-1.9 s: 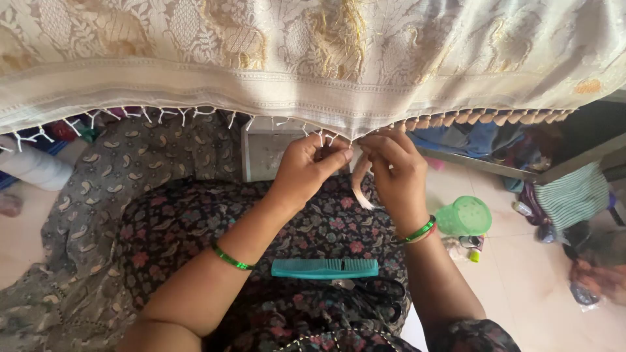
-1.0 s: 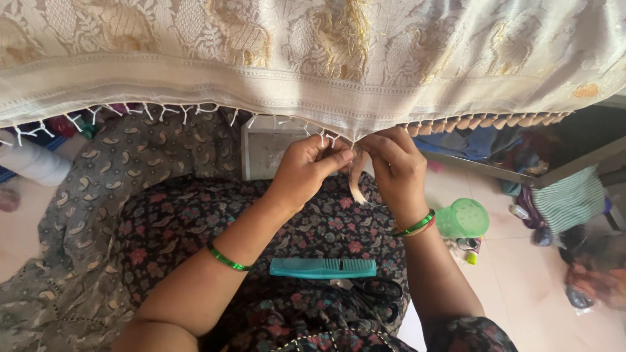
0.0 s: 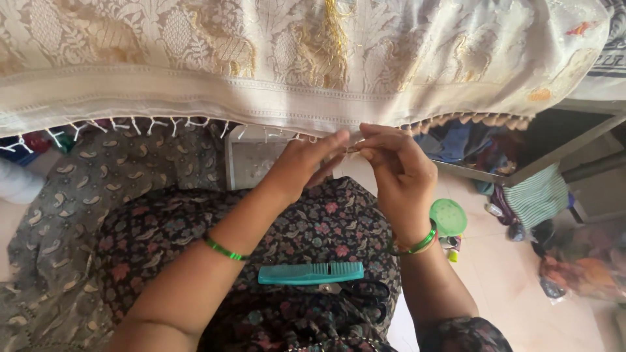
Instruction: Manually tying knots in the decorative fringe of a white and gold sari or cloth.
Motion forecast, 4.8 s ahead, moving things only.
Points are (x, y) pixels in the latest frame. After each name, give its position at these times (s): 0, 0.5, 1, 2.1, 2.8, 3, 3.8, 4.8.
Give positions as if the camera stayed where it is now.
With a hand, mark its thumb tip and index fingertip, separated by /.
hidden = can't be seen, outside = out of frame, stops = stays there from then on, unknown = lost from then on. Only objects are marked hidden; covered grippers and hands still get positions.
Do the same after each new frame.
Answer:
pink thread bundle: (325, 171) (319, 191) (328, 177) (335, 168) (327, 176) (329, 174) (449, 100) (313, 206)
thin metal needle: (354, 150) (382, 136) hidden hidden (386, 129) (378, 133) hidden hidden
left hand: (343, 134)/(347, 143) (348, 148)/(358, 146) (351, 147)/(353, 162) (350, 128)/(357, 137) (350, 134)/(358, 150) (348, 142)/(356, 150) (324, 143)/(333, 155) (329, 151)/(339, 155)
right hand: (367, 149)/(371, 143) (376, 141)/(378, 134) (375, 136)/(382, 133) (372, 139)/(373, 143) (381, 128)/(388, 127) (374, 129)/(381, 129) (614, 79)/(599, 54) (332, 240)/(317, 246)

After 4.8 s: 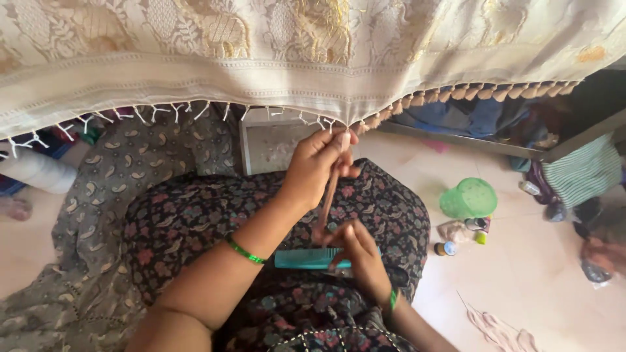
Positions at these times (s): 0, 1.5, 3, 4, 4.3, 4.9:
pink thread bundle: (330, 196) (360, 165) (350, 151) (344, 148) (346, 149) (350, 160)
left hand: (345, 138)/(356, 142) (353, 129)/(361, 130) (343, 129)/(350, 139) (345, 132)/(355, 138) (343, 146)/(344, 143) (352, 133)/(361, 137)
right hand: (350, 229)/(335, 236) (372, 155)/(350, 167) (355, 141)/(345, 137) (346, 148)/(343, 145) (355, 123)/(344, 127) (358, 156)/(347, 155)

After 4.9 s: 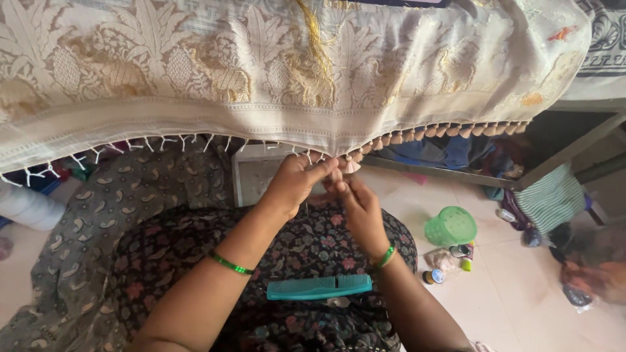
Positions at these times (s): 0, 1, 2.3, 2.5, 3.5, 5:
teal plastic comb: (319, 286) (342, 225) (366, 194) (349, 228) (305, 281) (305, 281)
pink thread bundle: (333, 188) (317, 178) (321, 178) (311, 189) (332, 186) (326, 203)
thin gold thread: (307, 208) (299, 203) (300, 249) hidden hidden hidden
left hand: (333, 163)/(341, 167) (328, 150)/(336, 161) (326, 154)/(331, 164) (325, 155)/(331, 166) (330, 163)/(335, 171) (329, 168)/(331, 167)
right hand: (340, 184)/(330, 184) (339, 249)/(342, 218) (366, 208)/(351, 192) (354, 241)/(339, 226) (332, 176)/(326, 177) (340, 193)/(338, 191)

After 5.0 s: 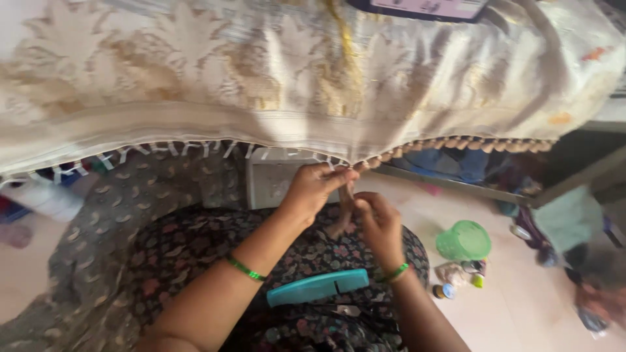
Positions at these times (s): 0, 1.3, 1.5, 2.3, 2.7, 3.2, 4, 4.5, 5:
pink thread bundle: (344, 210) (331, 215) (334, 211) (346, 197) (335, 223) (346, 199) (342, 195) (342, 197) (330, 210)
thin gold thread: hidden hidden hidden hidden (348, 195) (345, 199) (351, 200) (346, 212) (342, 172)
left hand: (351, 176)/(352, 175) (355, 179)/(357, 181) (356, 179)/(360, 181) (346, 173)/(353, 177) (345, 186)/(353, 188) (352, 176)/(361, 180) (346, 172)/(355, 173) (353, 180)/(355, 184) (347, 180)/(351, 185)
right hand: (360, 201)/(357, 199) (407, 106)/(399, 107) (402, 174)/(394, 168) (504, 201)/(490, 199) (354, 214)/(339, 179) (355, 227)/(363, 191) (353, 235)/(371, 210) (360, 222)/(359, 214) (357, 164)/(355, 159)

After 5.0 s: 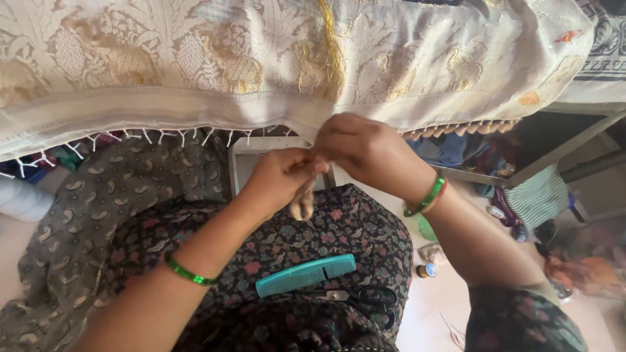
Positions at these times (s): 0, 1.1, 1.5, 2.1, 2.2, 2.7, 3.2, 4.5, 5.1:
pink thread bundle: (303, 200) (303, 197) (306, 177) (303, 177) (303, 192) (304, 180) (312, 180) (311, 196) (320, 180)
thin gold thread: (313, 161) (324, 164) (321, 163) (308, 159) (313, 167) (316, 163) (315, 165) (324, 171) (327, 165)
left hand: (319, 169)/(324, 174) (316, 168)/(318, 165) (314, 165)/(311, 161) (311, 168)/(310, 166) (312, 168)/(315, 170) (311, 167)/(308, 162) (320, 170)/(316, 164) (320, 176)/(312, 169) (329, 174)/(325, 170)
right hand: (326, 152)/(324, 146) (336, 171)/(335, 162) (339, 180)/(330, 176) (308, 151)/(299, 138) (321, 167)/(320, 149) (331, 169)/(324, 167) (317, 155)/(311, 147) (334, 167)/(333, 166) (332, 164)/(337, 164)

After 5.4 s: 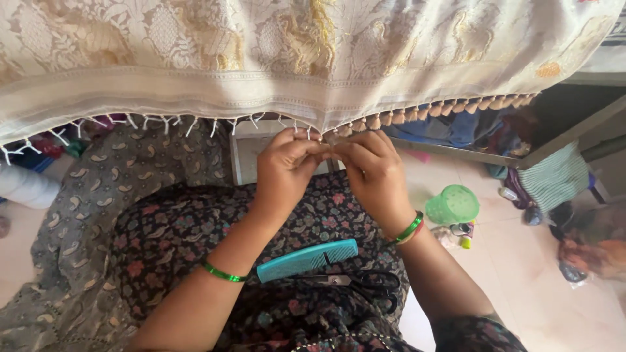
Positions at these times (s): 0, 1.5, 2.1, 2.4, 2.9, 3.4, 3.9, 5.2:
pink thread bundle: (318, 158) (304, 155) (311, 154) (317, 163) (313, 170) (317, 155) (325, 157) (329, 154)
thin gold thread: (329, 149) (317, 140) (320, 137) (326, 150) (332, 140) (325, 139) (332, 156) (332, 147)
left hand: (324, 153)/(323, 146) (313, 152)/(311, 146) (320, 164)/(318, 158) (318, 159)/(316, 150) (318, 147)/(318, 139) (313, 130)/(307, 132) (328, 152)/(327, 148) (330, 152)/(325, 148)
right hand: (346, 155)/(338, 146) (329, 148)/(326, 133) (335, 132)/(342, 129) (332, 154)/(330, 151) (344, 141)/(344, 136) (352, 151)/(332, 141) (335, 167)/(336, 157) (340, 151)/(340, 143)

